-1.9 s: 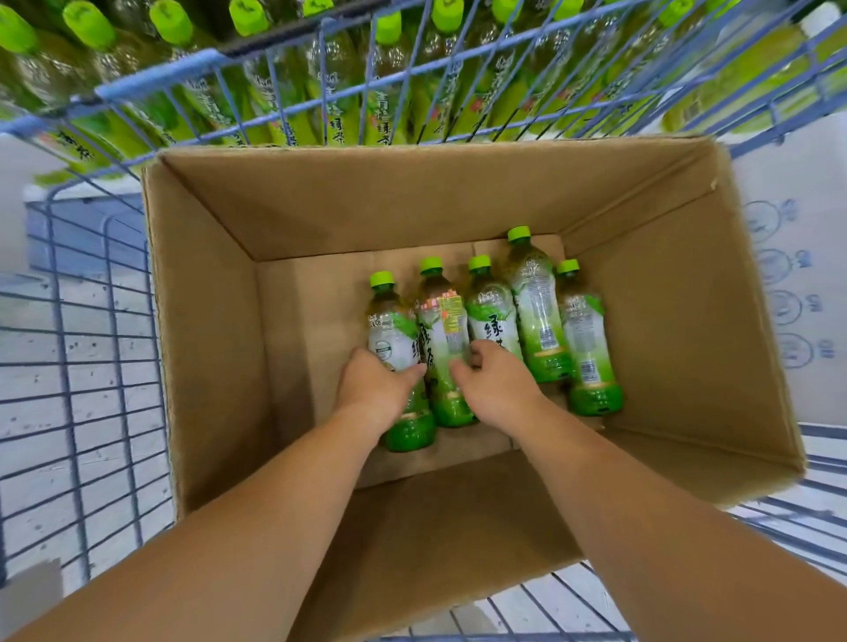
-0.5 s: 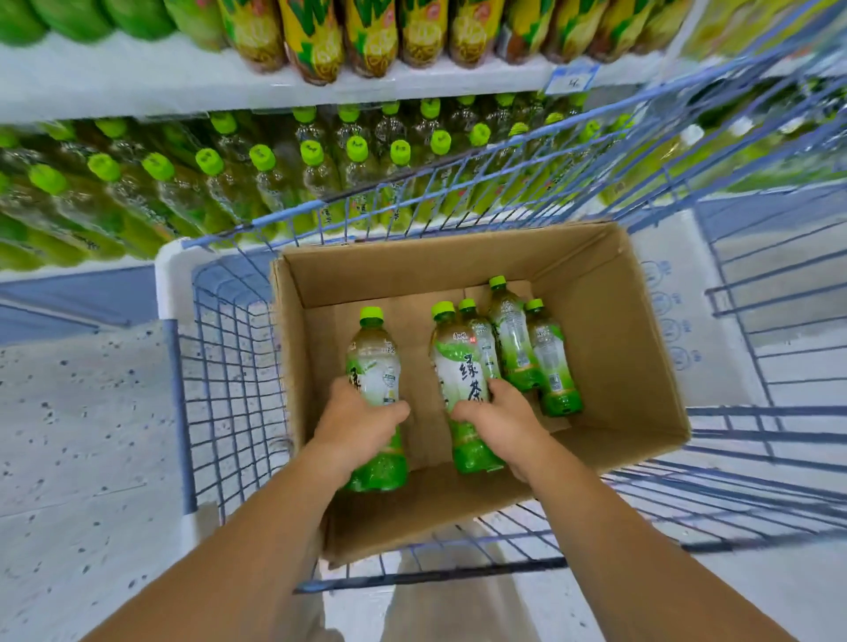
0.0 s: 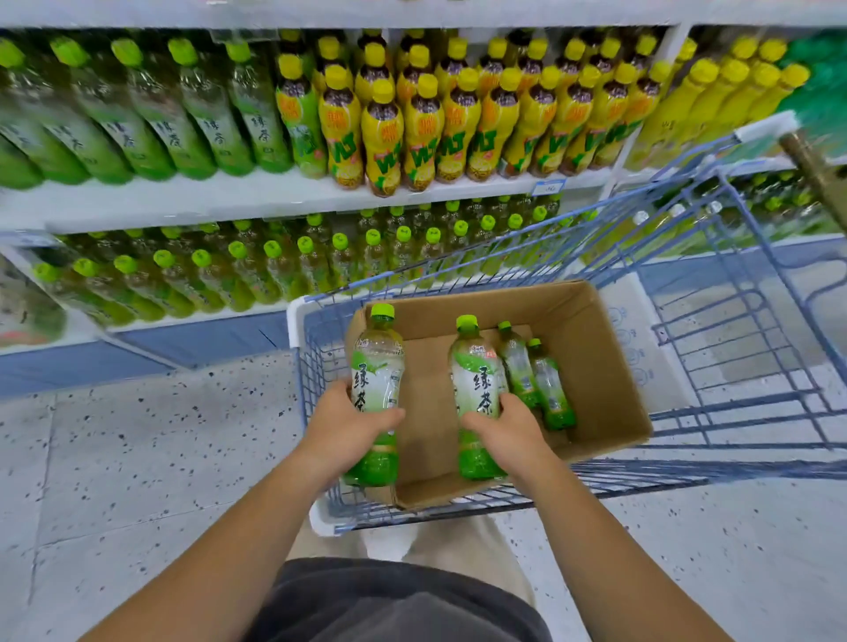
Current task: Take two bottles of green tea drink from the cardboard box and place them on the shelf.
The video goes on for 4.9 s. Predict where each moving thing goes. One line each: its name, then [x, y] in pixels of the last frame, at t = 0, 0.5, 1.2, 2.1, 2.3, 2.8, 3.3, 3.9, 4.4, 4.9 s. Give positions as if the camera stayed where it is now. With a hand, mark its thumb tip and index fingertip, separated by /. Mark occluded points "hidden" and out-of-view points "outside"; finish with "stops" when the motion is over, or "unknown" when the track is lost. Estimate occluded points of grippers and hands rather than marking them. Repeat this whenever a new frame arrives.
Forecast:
green tea bottle: [376, 394] [229, 342] outside outside outside outside outside outside outside outside
green tea bottle: [478, 397] [359, 374] outside outside outside outside outside outside outside outside
left hand: [401, 415]/[380, 396] [282, 353]/[230, 310] outside outside outside outside outside outside outside outside
right hand: [463, 420]/[469, 409] [340, 395]/[362, 377] outside outside outside [1, 185]/[6, 153] [33, 205]/[20, 171] [39, 204]/[29, 174] [34, 204]/[22, 179] [27, 196]/[38, 174]

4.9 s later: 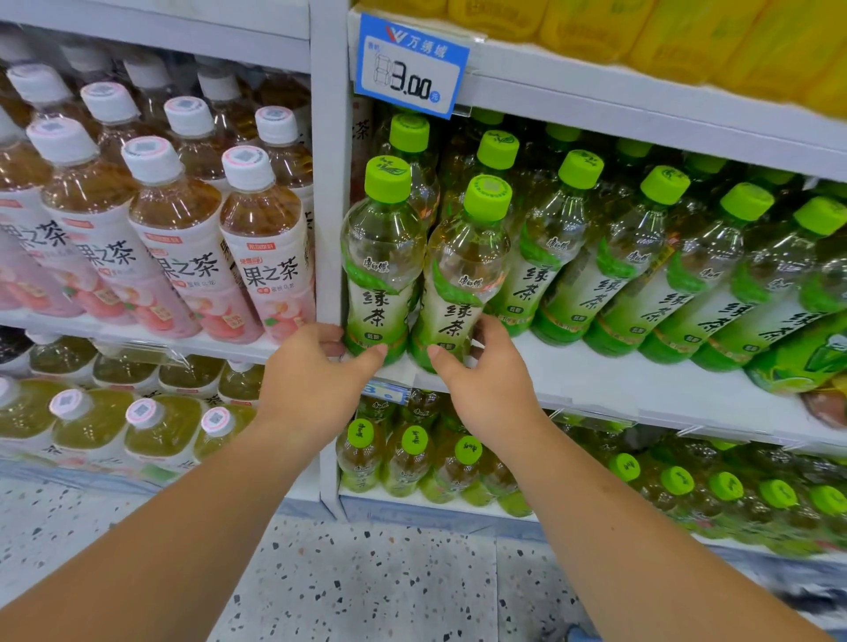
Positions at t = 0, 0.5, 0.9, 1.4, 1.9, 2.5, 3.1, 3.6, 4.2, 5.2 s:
left hand: [380, 339]/[339, 324] [388, 367]/[361, 351] [415, 437]/[389, 414] outside unknown
right hand: [435, 346]/[453, 315] [458, 348]/[478, 335] [529, 422]/[529, 393] outside unknown

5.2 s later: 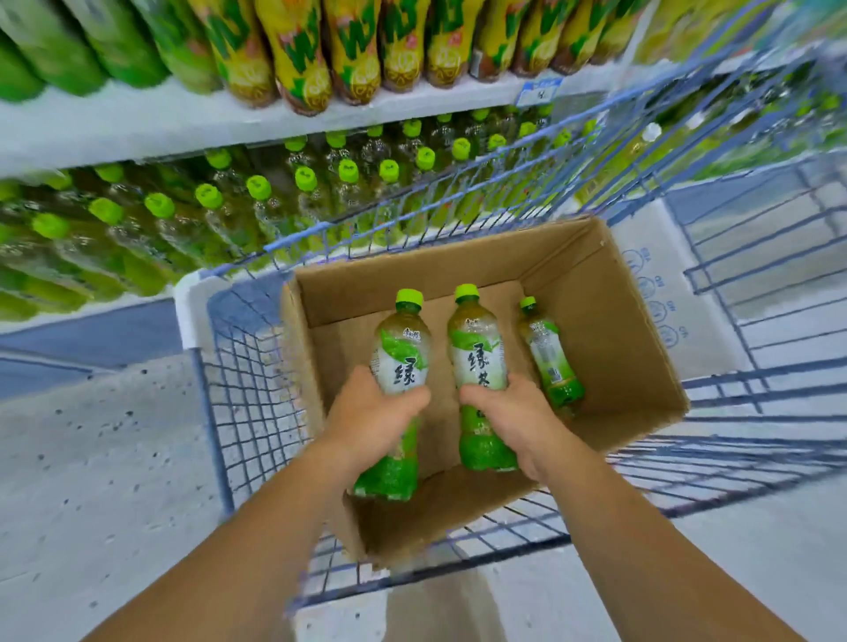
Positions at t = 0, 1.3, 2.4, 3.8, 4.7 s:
green tea bottle: [396, 394] outside outside outside outside
green tea bottle: [479, 379] outside outside outside outside
left hand: [423, 394]/[396, 383] outside outside outside outside
right hand: [453, 396]/[472, 385] outside outside outside outside

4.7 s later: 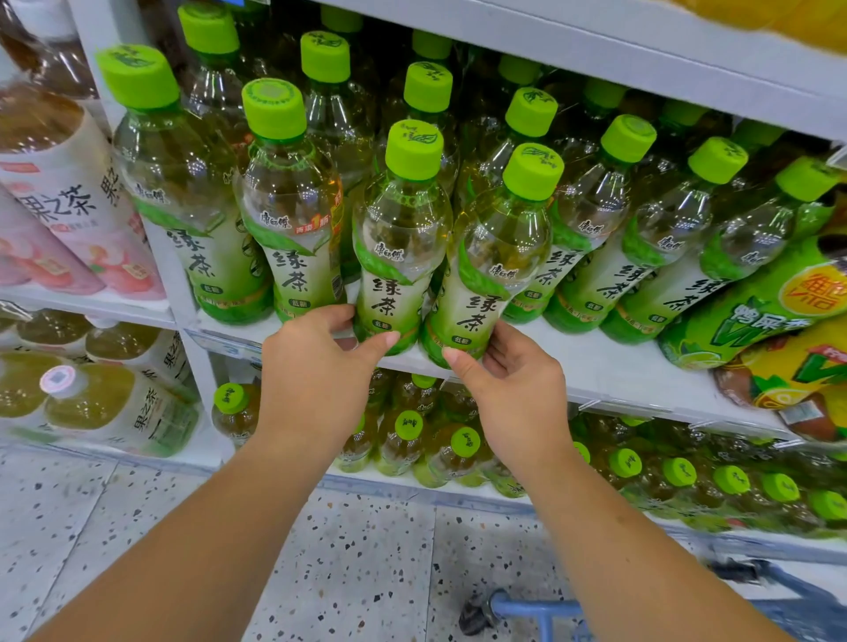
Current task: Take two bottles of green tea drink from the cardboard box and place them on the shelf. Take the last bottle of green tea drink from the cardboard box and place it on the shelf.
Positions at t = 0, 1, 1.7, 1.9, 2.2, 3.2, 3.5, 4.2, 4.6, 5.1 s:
green tea bottle: [398, 245] [385, 262] stops
green tea bottle: [490, 261] [471, 271] stops
left hand: [390, 325]/[354, 299] [289, 371]/[284, 356] unknown
right hand: [448, 354]/[464, 316] [498, 413]/[503, 389] unknown

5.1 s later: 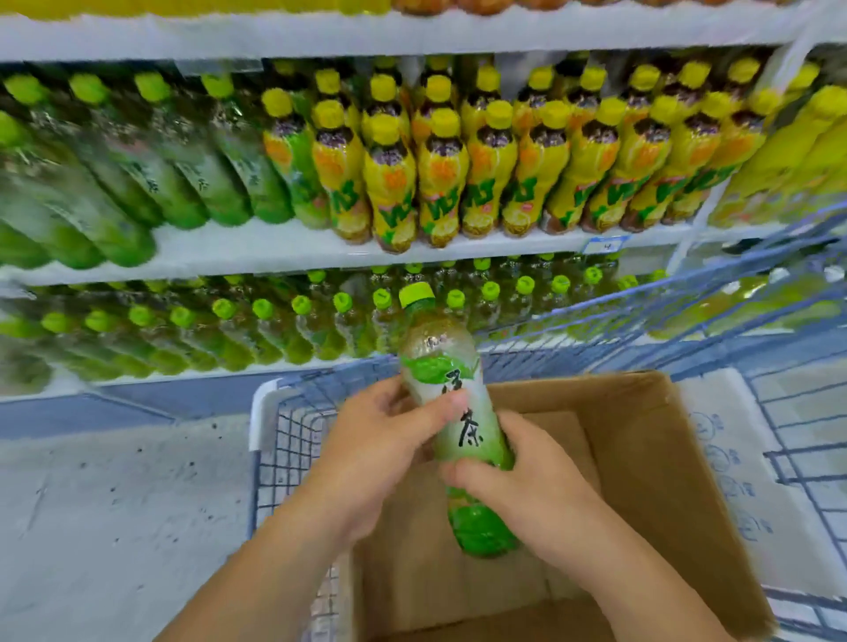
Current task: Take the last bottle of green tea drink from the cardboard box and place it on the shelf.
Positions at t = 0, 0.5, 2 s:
green tea bottle: [457, 418] [168, 281] [145, 186]
left hand: [455, 402]/[453, 388] [160, 287]/[153, 248] [103, 189]/[73, 162]
right hand: [439, 467]/[446, 445] [121, 327]/[151, 301] [155, 249]/[175, 236]

